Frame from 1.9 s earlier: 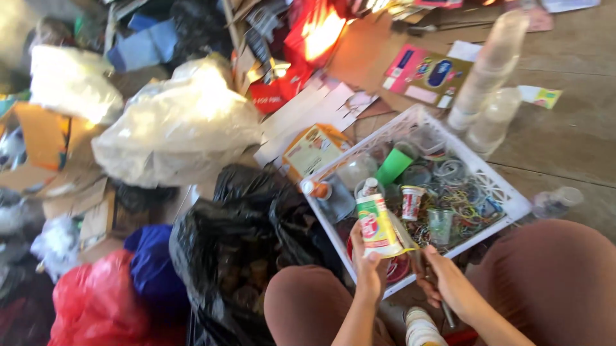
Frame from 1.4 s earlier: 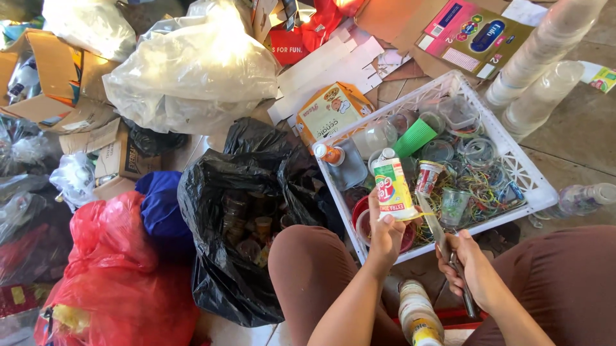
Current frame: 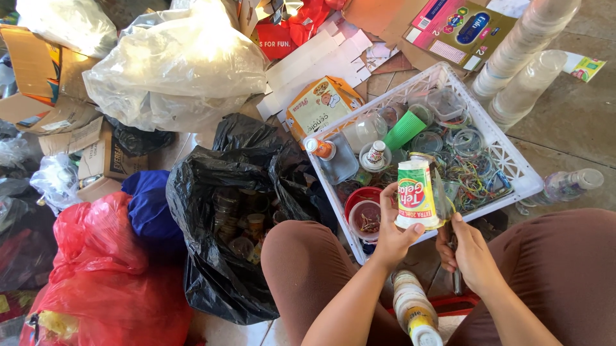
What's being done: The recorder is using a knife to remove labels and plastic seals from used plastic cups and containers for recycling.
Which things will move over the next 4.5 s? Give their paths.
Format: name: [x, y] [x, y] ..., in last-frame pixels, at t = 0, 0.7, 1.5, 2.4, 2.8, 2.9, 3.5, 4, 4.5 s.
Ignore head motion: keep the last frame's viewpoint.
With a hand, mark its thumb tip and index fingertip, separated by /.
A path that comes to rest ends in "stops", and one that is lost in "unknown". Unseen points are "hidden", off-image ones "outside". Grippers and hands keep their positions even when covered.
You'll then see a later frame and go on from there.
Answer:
green and yellow Teh Gelas plastic cup: [416, 195] [402, 188] [365, 180] [374, 186] [379, 182] [378, 181] [410, 194] [408, 195] [385, 186]
steel knife with dark handle: [448, 223] [444, 230] [431, 225] [434, 226] [435, 225] [436, 225] [451, 229] [449, 225] [438, 225]
left hand: [422, 226]/[400, 185] [413, 217]/[382, 180] [387, 200]/[352, 181] [401, 211]/[354, 180] [387, 210]/[365, 172] [389, 209]/[364, 174] [419, 229]/[389, 181] [421, 230]/[387, 184] [404, 215]/[365, 179]
right hand: [458, 214]/[445, 240] [452, 215]/[440, 243] [434, 227]/[433, 241] [440, 223]/[437, 250] [441, 223]/[439, 250] [442, 222]/[438, 249] [454, 216]/[452, 246] [454, 216]/[451, 247] [447, 223]/[441, 249]

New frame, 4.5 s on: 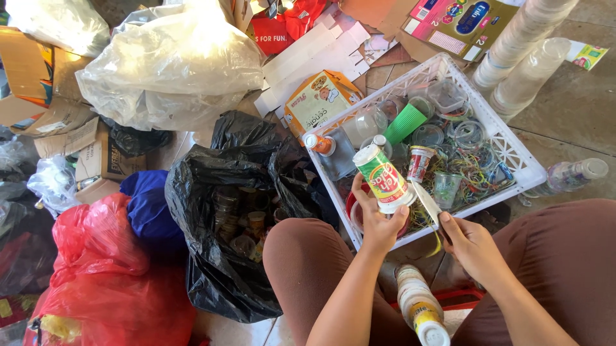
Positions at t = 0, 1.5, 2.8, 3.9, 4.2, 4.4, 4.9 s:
green and yellow Teh Gelas plastic cup: [383, 179] [456, 219] [419, 183] [417, 180] [423, 181] [421, 188] [431, 181]
steel knife with dark handle: [438, 217] [465, 252] [484, 220] [478, 203] [479, 199] [477, 200] [483, 192]
left hand: [403, 208]/[362, 173] [460, 236]/[419, 203] [415, 207]/[390, 171] [417, 204]/[385, 171] [419, 205]/[391, 173] [408, 194]/[393, 177] [415, 190]/[413, 184]
right hand: [446, 214]/[441, 241] [484, 210]/[480, 206] [450, 223]/[468, 186] [445, 219]/[465, 174] [445, 214]/[462, 176] [442, 209]/[457, 182] [446, 205]/[457, 187]

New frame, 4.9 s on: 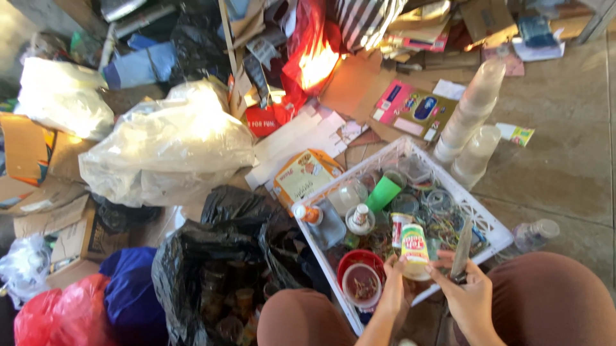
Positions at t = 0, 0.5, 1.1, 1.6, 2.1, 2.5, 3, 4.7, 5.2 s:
green and yellow Teh Gelas plastic cup: [415, 251] [388, 239] [365, 232] [364, 234] [361, 224] [338, 216] [332, 225] hidden hidden
steel knife with dark handle: [460, 259] [434, 271] [425, 283] [436, 279] outside outside outside [420, 254] [461, 256]
left hand: [402, 260]/[400, 254] [380, 253]/[370, 245] [367, 256]/[347, 237] [368, 255]/[348, 238] [360, 239]/[343, 229] [337, 230]/[323, 226] [336, 243]/[317, 231] unknown
right hand: [431, 273]/[438, 256] [439, 262]/[422, 264] [426, 277]/[423, 295] [430, 285]/[432, 288] outside outside outside [426, 272]/[436, 251] [462, 279]/[465, 260]

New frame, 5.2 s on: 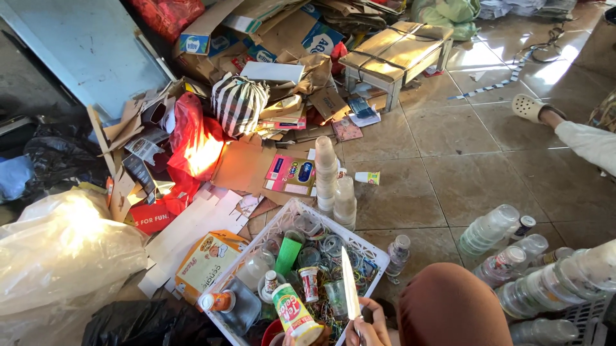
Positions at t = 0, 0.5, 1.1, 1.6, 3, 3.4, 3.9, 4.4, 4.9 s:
green and yellow Teh Gelas plastic cup: hidden [282, 317] [244, 333] [236, 342] [272, 330] [257, 333] [239, 334] [269, 324] [325, 322]
steel knife with dark handle: [352, 300] [331, 302] outside outside outside outside outside outside [376, 319]
right hand: [359, 322]/[357, 303] [347, 327]/[341, 307] outside outside outside outside outside outside outside/[369, 343]

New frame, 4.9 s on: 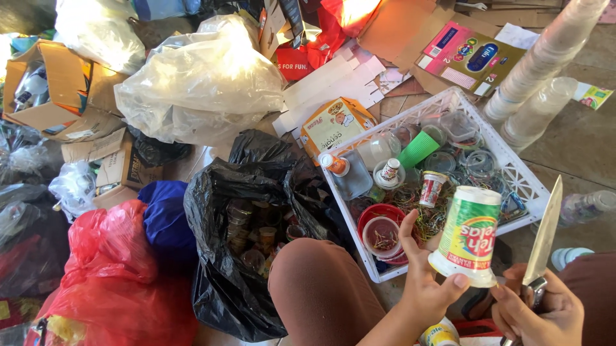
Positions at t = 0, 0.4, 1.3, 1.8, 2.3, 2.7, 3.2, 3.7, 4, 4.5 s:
green and yellow Teh Gelas plastic cup: [469, 235] [475, 235] [473, 222] [492, 224] [482, 255] [470, 279] [485, 262] [449, 262] [448, 266] [457, 271]
steel knife with dark handle: [536, 264] [527, 270] [532, 258] [573, 254] [595, 331] [536, 212] [565, 200] [548, 234] [560, 241] [507, 224]
left hand: [464, 275]/[415, 213] [468, 273]/[424, 212] [471, 255]/[435, 213] [498, 272]/[414, 210] [462, 269]/[421, 206] [494, 314]/[432, 212] [490, 288]/[451, 204] [460, 287]/[418, 191] [462, 286]/[434, 225] [453, 258]/[437, 221]
right hand: [501, 293]/[508, 279] [500, 292]/[496, 282] [506, 273]/[505, 266] [527, 271]/[532, 244] [602, 274]/[601, 220] [511, 247]/[495, 216] [526, 232]/[530, 201] [573, 224]/[522, 245] [555, 221]/[501, 270] [517, 234]/[485, 244]

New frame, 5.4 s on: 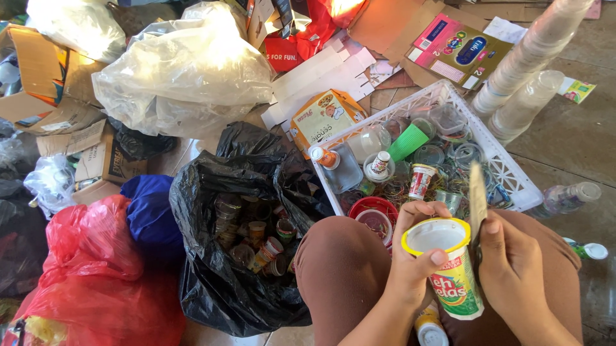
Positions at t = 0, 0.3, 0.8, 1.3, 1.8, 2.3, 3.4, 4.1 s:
green and yellow Teh Gelas plastic cup: [447, 268] [439, 259] [420, 243] [402, 224] [435, 264] [452, 267] [414, 239] [384, 242]
steel knife with dark handle: [477, 219] [457, 200] [445, 188] [438, 184] [446, 201] [478, 223] [476, 245] [518, 231]
left hand: [445, 256]/[430, 213] [437, 249]/[431, 208] [407, 231]/[407, 196] [386, 222]/[392, 193] [436, 256]/[403, 202] [467, 275]/[407, 207] [425, 238]/[373, 203] [418, 243]/[362, 215]
right hand: [487, 223]/[468, 225] [472, 215]/[454, 225] [461, 201]/[444, 221] [459, 204]/[441, 213] [466, 219]/[452, 235] [489, 235]/[467, 254] [479, 246]/[462, 260] [471, 261]/[475, 270]

